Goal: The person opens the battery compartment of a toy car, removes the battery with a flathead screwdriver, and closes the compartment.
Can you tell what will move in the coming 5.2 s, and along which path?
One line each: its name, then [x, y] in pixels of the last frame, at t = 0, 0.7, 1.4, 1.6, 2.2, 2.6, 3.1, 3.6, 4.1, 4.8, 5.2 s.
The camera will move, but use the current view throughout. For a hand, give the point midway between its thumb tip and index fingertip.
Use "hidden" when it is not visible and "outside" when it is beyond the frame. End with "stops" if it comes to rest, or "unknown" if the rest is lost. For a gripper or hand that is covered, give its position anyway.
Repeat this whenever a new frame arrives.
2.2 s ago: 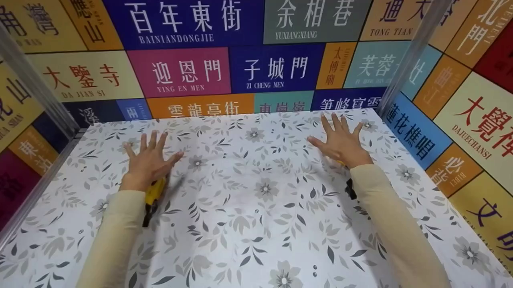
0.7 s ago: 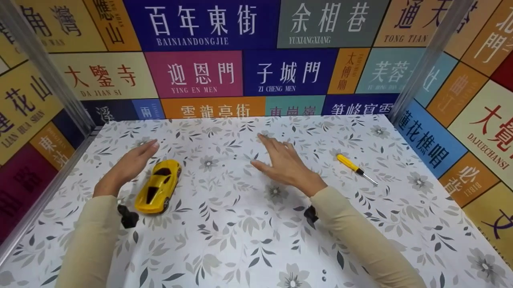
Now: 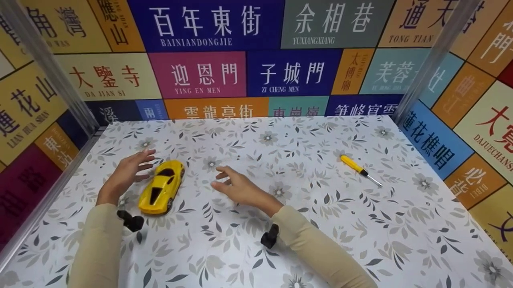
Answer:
yellow toy car: [162, 187] [162, 187] [161, 187] [163, 186] [176, 183] [191, 176] [210, 164] [233, 154] [251, 147] [264, 147] [268, 148]
left hand: [158, 146] [168, 150] [171, 161] [170, 161] [172, 158] [178, 156] [191, 147] [212, 139] [225, 134] [239, 139] [242, 140]
right hand: [219, 171] [192, 189] [184, 185] [188, 182] [200, 176] [216, 176] [240, 162] [265, 152] [288, 140] [302, 135] [305, 135]

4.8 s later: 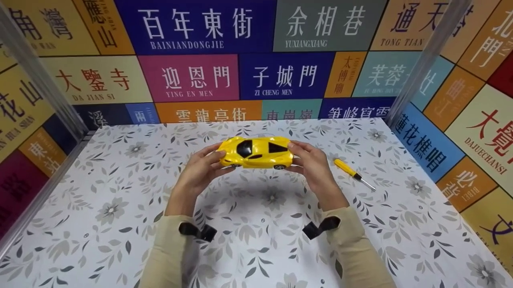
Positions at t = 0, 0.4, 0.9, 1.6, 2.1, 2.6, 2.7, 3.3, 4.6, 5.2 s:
left hand: [231, 144] [234, 145] [235, 143] [232, 142] [232, 145] [234, 139] [234, 138] [240, 133] [247, 143] [253, 148]
right hand: [294, 139] [297, 139] [289, 147] [272, 155] [270, 158] [274, 157] [274, 157] [277, 147] [276, 147] [279, 144]

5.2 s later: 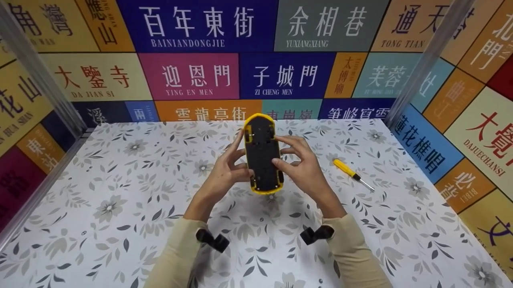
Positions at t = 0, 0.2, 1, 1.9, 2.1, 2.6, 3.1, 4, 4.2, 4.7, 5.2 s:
yellow toy car: [263, 154] [266, 158] [268, 171] [267, 180] stops
black battery cover: [263, 154] [266, 157] [268, 170] [267, 178] [266, 179] [267, 177] [268, 174] [303, 160] [305, 165] [307, 173] [306, 175]
left hand: [253, 147] [256, 150] [259, 163] [259, 172] stops
right hand: [279, 143] [278, 145] [278, 159] [276, 170] [276, 170] [277, 167] [279, 161] [318, 148] [319, 153] [320, 163] [319, 166]

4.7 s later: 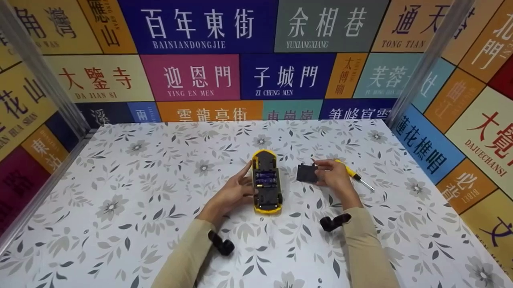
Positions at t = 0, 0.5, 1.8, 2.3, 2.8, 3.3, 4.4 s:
yellow-handled screwdriver: [354, 174] [354, 174] [354, 174] [341, 168] [344, 168] [335, 157] [308, 151]
right hand: [320, 164] [319, 166] [347, 157] [351, 161] [351, 162] [345, 143] [322, 138]

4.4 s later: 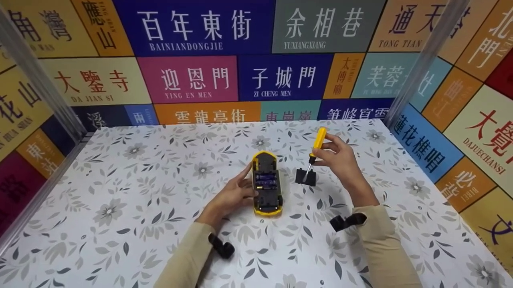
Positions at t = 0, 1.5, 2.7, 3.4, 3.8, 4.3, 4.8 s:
yellow-handled screwdriver: [314, 153] [297, 159] [296, 160] [294, 160] [291, 161] [290, 161] [300, 162]
right hand: [321, 138] [304, 148] [297, 151] [297, 152] [290, 156] [291, 155] [307, 153]

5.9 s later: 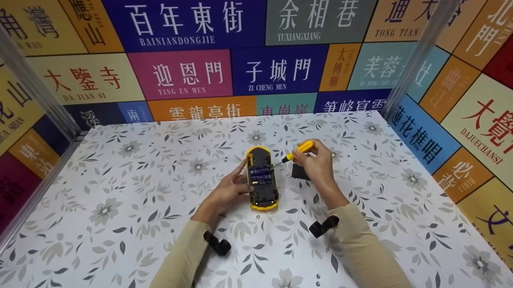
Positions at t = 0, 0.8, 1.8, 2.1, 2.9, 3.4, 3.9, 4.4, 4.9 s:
yellow-handled screwdriver: [292, 155] [290, 155] [283, 157] [290, 157] [302, 149] [289, 158] [283, 160] [295, 166] [291, 162]
right hand: [301, 145] [298, 144] [288, 148] [298, 147] [311, 139] [296, 147] [288, 151] [305, 156] [297, 150]

